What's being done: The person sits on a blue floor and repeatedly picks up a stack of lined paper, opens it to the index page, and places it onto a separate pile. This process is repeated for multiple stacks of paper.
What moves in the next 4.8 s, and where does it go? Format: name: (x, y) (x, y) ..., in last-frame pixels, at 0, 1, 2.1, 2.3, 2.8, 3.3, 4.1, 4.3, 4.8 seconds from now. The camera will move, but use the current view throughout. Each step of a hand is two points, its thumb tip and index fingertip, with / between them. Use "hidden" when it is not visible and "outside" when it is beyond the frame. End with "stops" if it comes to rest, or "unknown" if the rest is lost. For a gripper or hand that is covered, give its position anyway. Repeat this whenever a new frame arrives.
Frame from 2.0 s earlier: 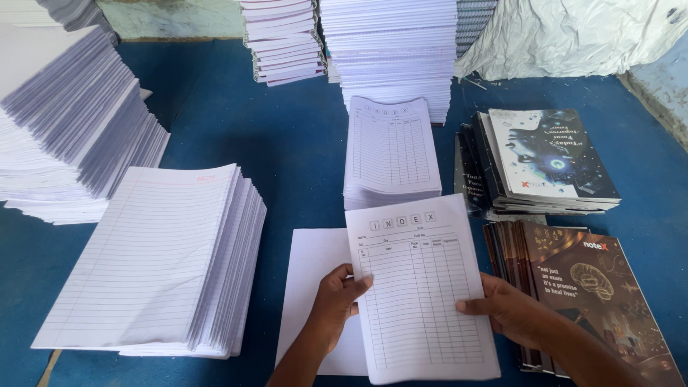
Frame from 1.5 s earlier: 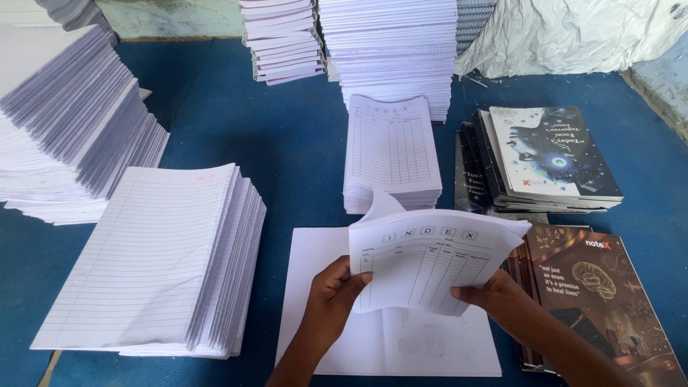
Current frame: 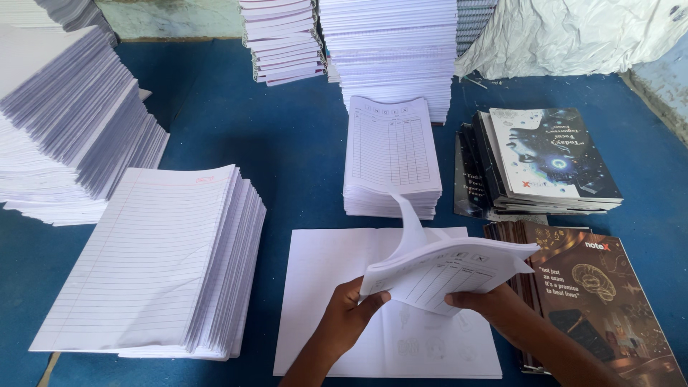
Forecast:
paper booklet with index page: (443, 271) (438, 268) (385, 251) (369, 244) (370, 240) (413, 202) (408, 185) (408, 162) (402, 127)
left hand: (390, 293)/(392, 285) (386, 287)/(387, 286) (350, 265)/(356, 259) (337, 258)/(344, 251) (336, 251)/(341, 250) (360, 275)/(359, 273) (359, 247)/(351, 227) (359, 216)/(349, 198) (358, 166)/(349, 157)
right hand: (445, 296)/(448, 281) (460, 285)/(469, 273) (435, 299)/(437, 293) (434, 299)/(434, 295) (440, 288)/(432, 279) (459, 264)/(449, 259) (455, 236)/(445, 232) (452, 208)/(445, 205) (442, 162)/(443, 154)

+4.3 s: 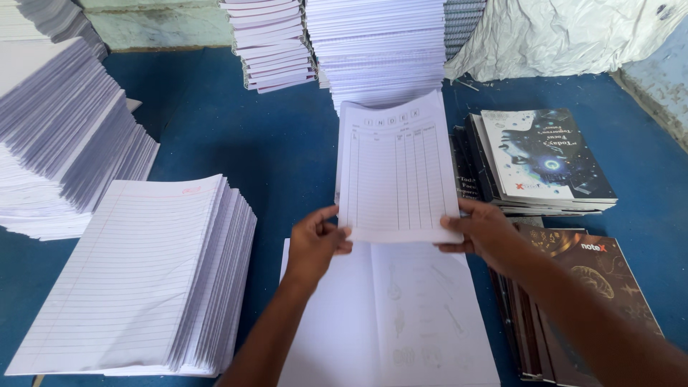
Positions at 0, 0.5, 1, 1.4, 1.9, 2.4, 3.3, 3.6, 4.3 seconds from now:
paper booklet with index page: (397, 172) (390, 137) (384, 138) (383, 148) stops
left hand: (347, 228)/(338, 209) (346, 177)/(338, 167) (344, 176)/(336, 166) (344, 181)/(337, 174) (345, 184)/(336, 178) (342, 190)/(341, 165) stops
right hand: (443, 218)/(435, 215) (431, 171)/(433, 163) (419, 168)/(423, 159) (416, 175)/(422, 169) (416, 178)/(426, 163) (416, 178)/(426, 160) (417, 178)/(421, 163) (422, 175)/(429, 157) (409, 275)/(414, 252)

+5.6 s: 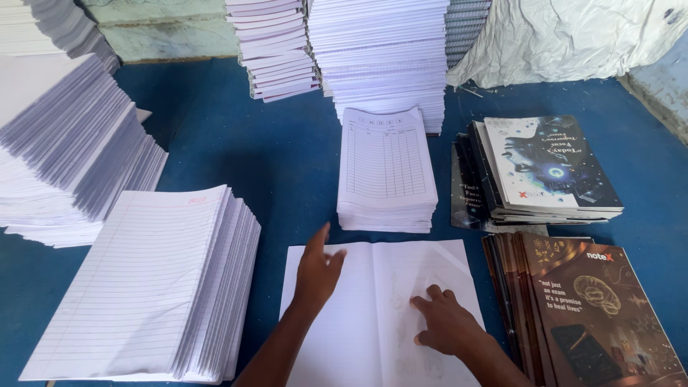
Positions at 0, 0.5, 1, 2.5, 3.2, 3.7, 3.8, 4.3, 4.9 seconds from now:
left hand: (344, 250)/(325, 224) (317, 300)/(316, 285) (300, 277)/(295, 260) (303, 281)/(296, 252) (304, 285)/(296, 255) (299, 301)/(276, 280) (302, 308)/(285, 293) (293, 315)/(281, 268) (299, 316)/(297, 307)

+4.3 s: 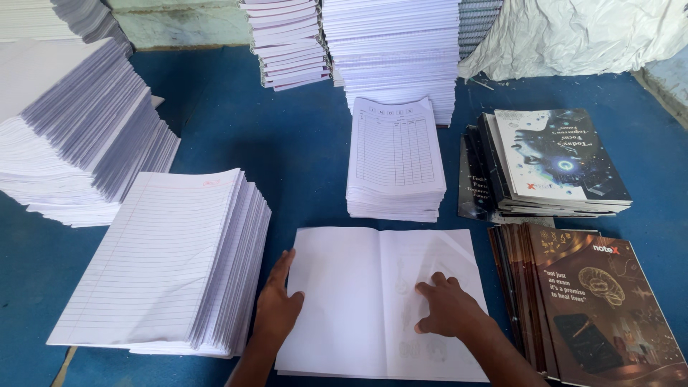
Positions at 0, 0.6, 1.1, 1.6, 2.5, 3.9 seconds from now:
bundle of lined paper: (156, 256) (156, 256) (156, 256) (156, 256) (156, 256) (179, 261)
left hand: (301, 296)/(291, 251) (307, 298)/(305, 290) (307, 299)/(304, 289) (306, 299)/(305, 290) (310, 278)/(298, 258) (304, 279)/(297, 267)
right hand: (422, 335)/(420, 289) (420, 333)/(419, 290) (418, 310)/(422, 285) (350, 254)/(377, 223) (207, 252)/(240, 224) (237, 251)/(236, 259)

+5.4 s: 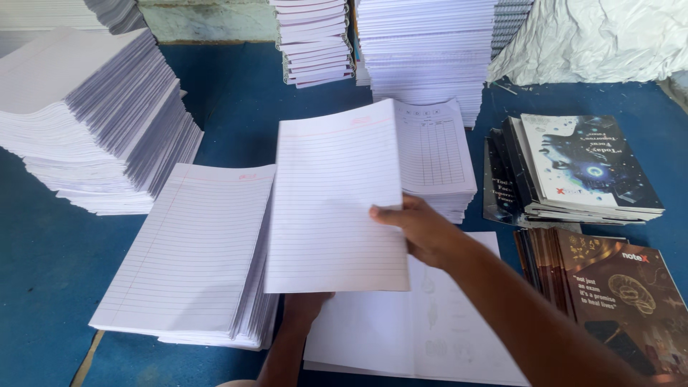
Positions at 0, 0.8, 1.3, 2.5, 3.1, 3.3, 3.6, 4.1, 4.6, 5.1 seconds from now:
folded index cover sheet: (412, 312) (354, 298) (362, 299) (362, 298) (359, 295) (360, 294) (363, 294) (387, 294) (431, 300) (455, 301)
bundle of lined paper: (337, 202) (450, 277) (472, 297) (465, 294) (463, 297) (462, 297) (461, 299) (464, 301) (475, 297) hidden
left hand: (333, 281)/(325, 267) (327, 291)/(325, 281) (325, 292)/(322, 283) (325, 290)/(322, 281) (330, 281)/(314, 272) (329, 277)/(312, 267) (346, 272)/(336, 279) (355, 259)/(382, 271) (423, 309)/(415, 304) (451, 372)/(430, 324)
right hand: (370, 213)/(367, 206) (481, 280)/(480, 282) (501, 303)/(498, 303) (490, 299)/(492, 298) (486, 302)/(490, 302) (485, 303)/(489, 303) (485, 303)/(493, 305) (483, 307)/(493, 308) (482, 308)/(487, 309) (492, 285)/(487, 302)

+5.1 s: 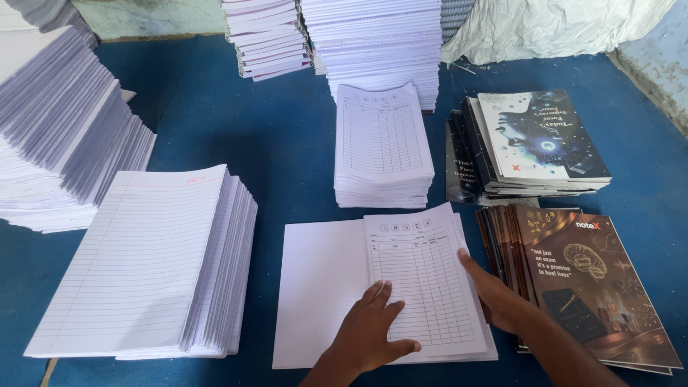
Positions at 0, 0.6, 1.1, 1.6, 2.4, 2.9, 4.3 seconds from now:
folded index cover sheet: (424, 282) (424, 279) (411, 285) (387, 269) (400, 259) (406, 262) (336, 221)
left hand: (420, 351)/(400, 306) (359, 277)/(358, 269) (353, 268)/(360, 272) (361, 268)/(364, 263) (365, 276)/(366, 268) (366, 275)/(367, 273) (318, 243)/(323, 235)
right hand: (458, 263)/(457, 280) (445, 282)/(445, 280) (435, 282)/(432, 279) (424, 280)/(417, 277) (419, 272)/(418, 264) (425, 275)/(441, 205) (421, 270)/(411, 256)

